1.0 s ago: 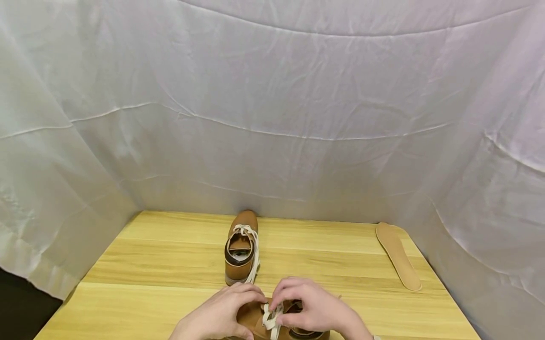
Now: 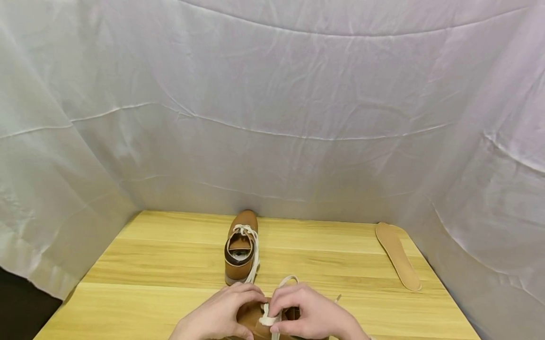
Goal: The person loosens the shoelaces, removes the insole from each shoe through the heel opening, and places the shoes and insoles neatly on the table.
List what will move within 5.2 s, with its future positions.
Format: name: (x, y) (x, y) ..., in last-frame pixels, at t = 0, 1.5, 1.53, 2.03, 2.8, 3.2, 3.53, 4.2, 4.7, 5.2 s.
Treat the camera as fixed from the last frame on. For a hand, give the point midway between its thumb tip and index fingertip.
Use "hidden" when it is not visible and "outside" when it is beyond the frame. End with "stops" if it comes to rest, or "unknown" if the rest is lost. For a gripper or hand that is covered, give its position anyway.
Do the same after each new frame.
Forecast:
white shoelace: (272, 318) (278, 308) (278, 308) (279, 308) (280, 302) (281, 299) (283, 296) (287, 292) (292, 287) (296, 285)
right hand: (272, 328) (281, 294) (281, 294) (282, 297) (286, 280) (290, 273) (294, 267) (304, 257) (314, 250) (322, 245)

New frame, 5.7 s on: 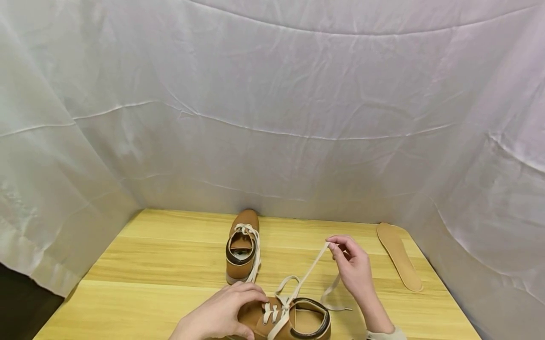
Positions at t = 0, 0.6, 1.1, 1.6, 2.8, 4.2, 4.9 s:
white shoelace: (300, 285) (303, 285) (303, 296) (300, 296) (283, 305) (295, 290) (280, 302)
right hand: (332, 242) (340, 241) (319, 266) (313, 266) (283, 310) (306, 264) (286, 305)

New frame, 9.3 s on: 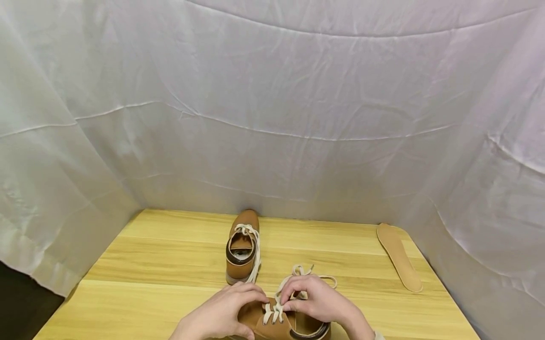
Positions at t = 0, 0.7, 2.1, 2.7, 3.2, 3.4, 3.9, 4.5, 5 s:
right hand: (284, 308) (286, 296) (286, 297) (289, 289) (286, 299) (287, 297) (291, 286) (286, 289) (287, 297)

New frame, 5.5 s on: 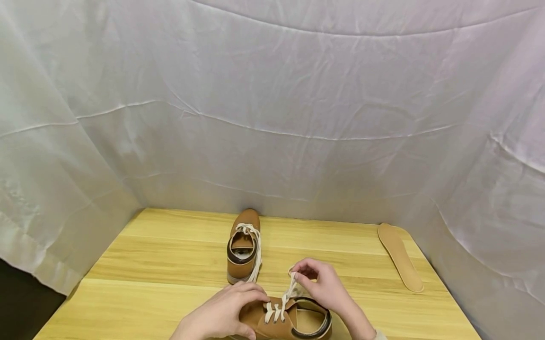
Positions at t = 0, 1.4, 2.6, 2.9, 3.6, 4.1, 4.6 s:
right hand: (294, 275) (288, 295) (309, 260) (308, 267) (295, 290) (298, 296) (301, 290)

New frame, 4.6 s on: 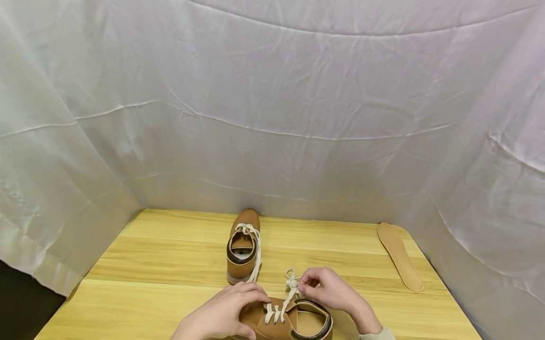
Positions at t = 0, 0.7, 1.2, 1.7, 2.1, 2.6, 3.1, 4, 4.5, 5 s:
white shoelace: (292, 290) (300, 282) (306, 283) (303, 291) (297, 294) (293, 297) (299, 288) (307, 283) (314, 283) (313, 288)
right hand: (301, 290) (323, 255) (335, 251) (322, 271) (307, 285) (305, 296) (309, 277) (342, 249) (357, 251) (347, 266)

